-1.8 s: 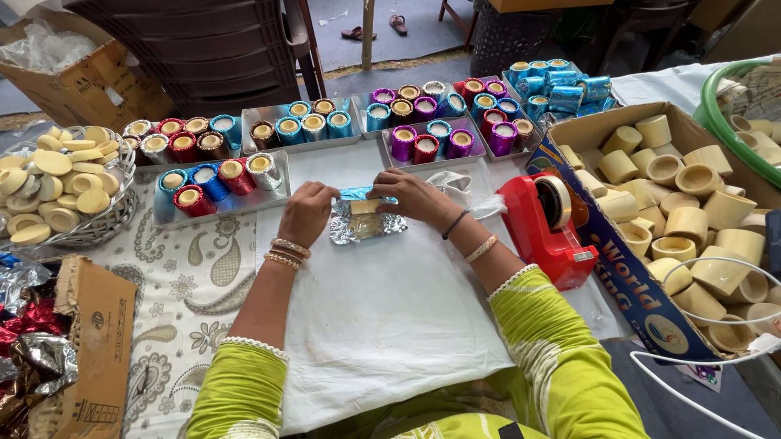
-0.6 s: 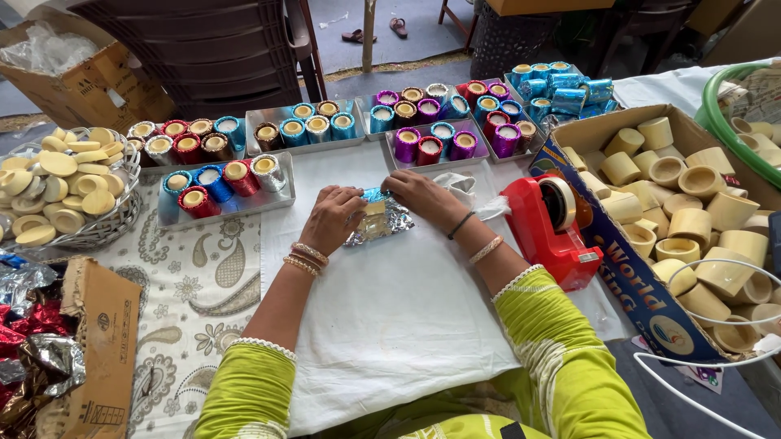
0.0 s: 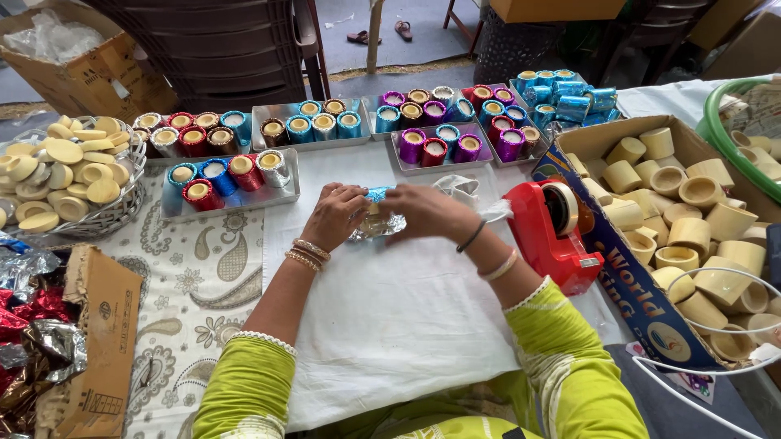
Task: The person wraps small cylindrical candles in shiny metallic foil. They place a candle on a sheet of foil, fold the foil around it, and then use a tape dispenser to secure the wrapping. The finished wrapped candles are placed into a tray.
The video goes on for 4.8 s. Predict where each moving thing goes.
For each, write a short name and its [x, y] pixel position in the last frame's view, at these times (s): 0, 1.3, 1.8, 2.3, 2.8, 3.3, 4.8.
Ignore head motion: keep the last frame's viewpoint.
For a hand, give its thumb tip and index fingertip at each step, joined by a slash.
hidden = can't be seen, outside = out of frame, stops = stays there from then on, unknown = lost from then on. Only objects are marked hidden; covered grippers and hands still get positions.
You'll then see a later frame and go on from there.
right hand: [387, 244]/[386, 218] [379, 211]/[379, 200] [378, 220]/[382, 214] [378, 215]/[383, 212] [375, 213]/[377, 200] [375, 213]/[375, 206] [381, 206]/[377, 202]

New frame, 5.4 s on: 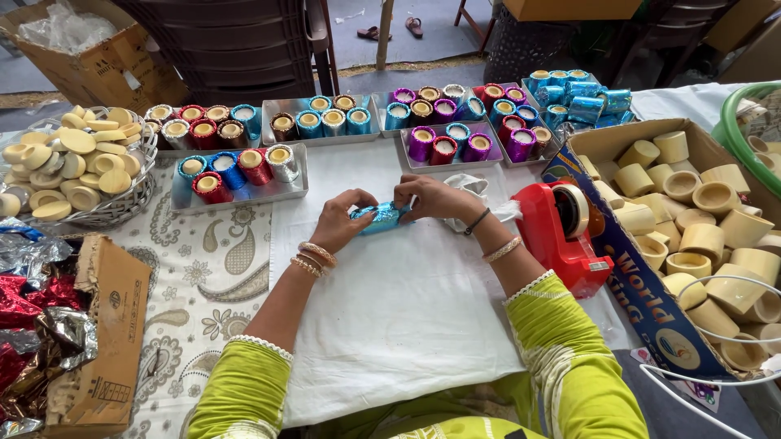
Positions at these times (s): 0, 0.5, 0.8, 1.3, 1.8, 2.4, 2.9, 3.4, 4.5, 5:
blue metallic foil sheet: [381, 217] [386, 217] [389, 218] [392, 215] stops
right hand: [401, 223]/[402, 207] [398, 222]/[406, 211] [396, 212]/[409, 212] [401, 208]/[413, 208] [412, 162]/[423, 160] [598, 209]/[609, 211] [602, 239]/[609, 245] [600, 243]/[608, 241] [543, 284]/[556, 267] [408, 193]/[402, 189]

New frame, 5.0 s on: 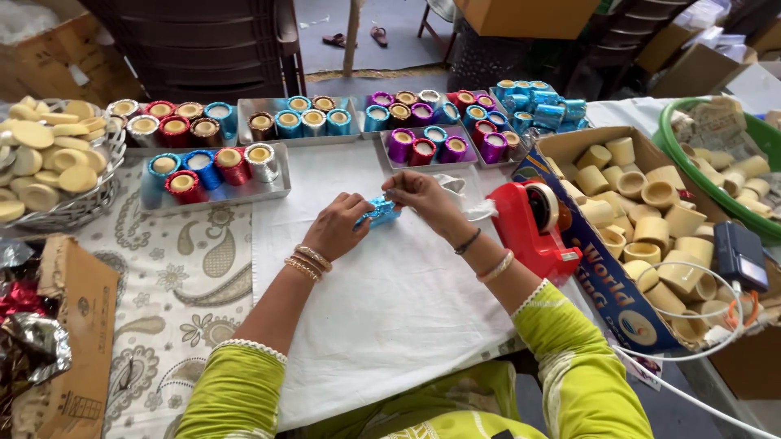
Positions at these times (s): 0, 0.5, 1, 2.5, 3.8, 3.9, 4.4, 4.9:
blue metallic foil sheet: [379, 212] [379, 212] [373, 211] [378, 211] [361, 217] [361, 217] [359, 212] [360, 186]
left hand: [368, 221]/[369, 211] [369, 220]/[369, 209] [368, 214]/[369, 204] [369, 201]/[363, 203] [355, 199]/[346, 190] [348, 191]/[347, 193] [361, 209]/[347, 183] [364, 198]/[350, 160]
right hand: [390, 192]/[384, 188] [385, 191]/[381, 185] [381, 201]/[377, 189] [378, 219]/[378, 196] [378, 215]/[379, 207] [376, 214]/[379, 197] [372, 209]/[373, 170] [373, 191]/[364, 153]

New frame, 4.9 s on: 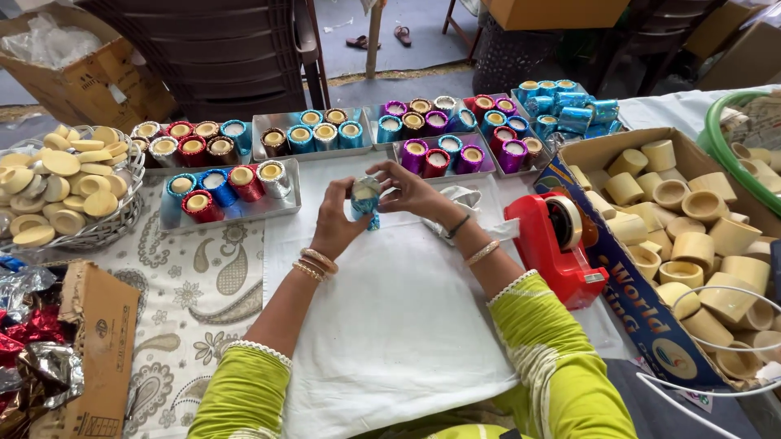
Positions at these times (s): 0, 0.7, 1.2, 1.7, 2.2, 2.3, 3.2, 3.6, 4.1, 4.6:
left hand: [370, 215]/[354, 179] [328, 192]/[325, 184] [367, 214]/[342, 175] [371, 216]/[358, 187] [370, 212]/[359, 198] [368, 211]/[358, 199] [364, 208]/[358, 196] [364, 208]/[357, 195] [363, 205]/[358, 196] [363, 202]/[357, 195]
right hand: [378, 209]/[368, 171] [380, 183]/[367, 180] [376, 187]/[367, 180] [373, 208]/[366, 190] [367, 204]/[370, 195] [363, 200]/[370, 194] [372, 192]/[374, 187] [363, 199]/[367, 192] [376, 194]/[374, 193] [370, 204]/[370, 197]

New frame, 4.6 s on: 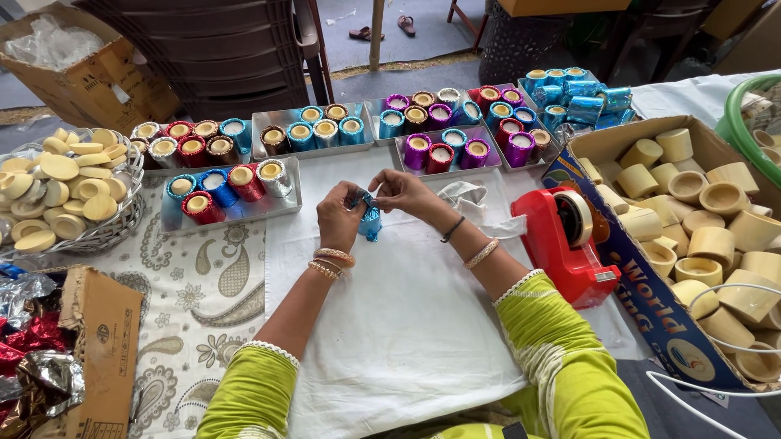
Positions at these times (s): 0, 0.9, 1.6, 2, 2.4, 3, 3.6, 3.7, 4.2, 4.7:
left hand: [366, 199]/[360, 192] [357, 218]/[342, 212] [357, 213]/[358, 209] [358, 207]/[359, 206] [359, 210]/[362, 209] [356, 209]/[355, 194] [356, 207]/[358, 202] [355, 208]/[359, 204] [360, 224]/[358, 214] [361, 222]/[366, 201]

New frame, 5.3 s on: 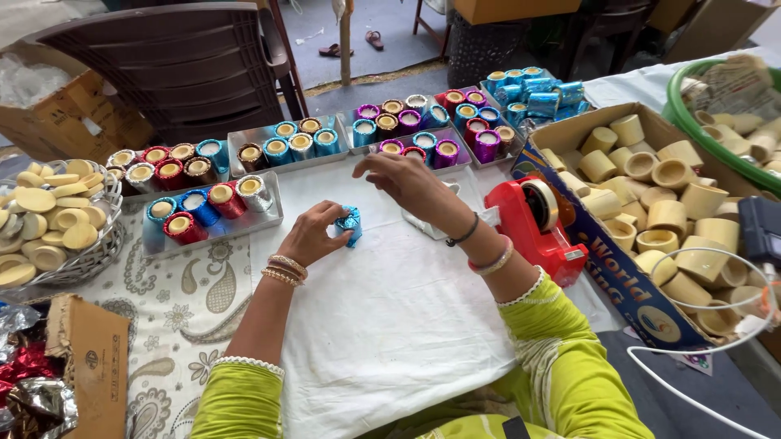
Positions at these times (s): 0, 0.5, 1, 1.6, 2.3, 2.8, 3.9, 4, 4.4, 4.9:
right hand: [369, 181]/[359, 172] [495, 206]/[494, 199] [588, 210]/[583, 202] [555, 231]/[569, 233] [567, 244]/[573, 244] [567, 243]/[574, 243] [578, 248]/[595, 241] [580, 249]/[598, 243] [583, 255]/[606, 251] [583, 269]/[606, 268]

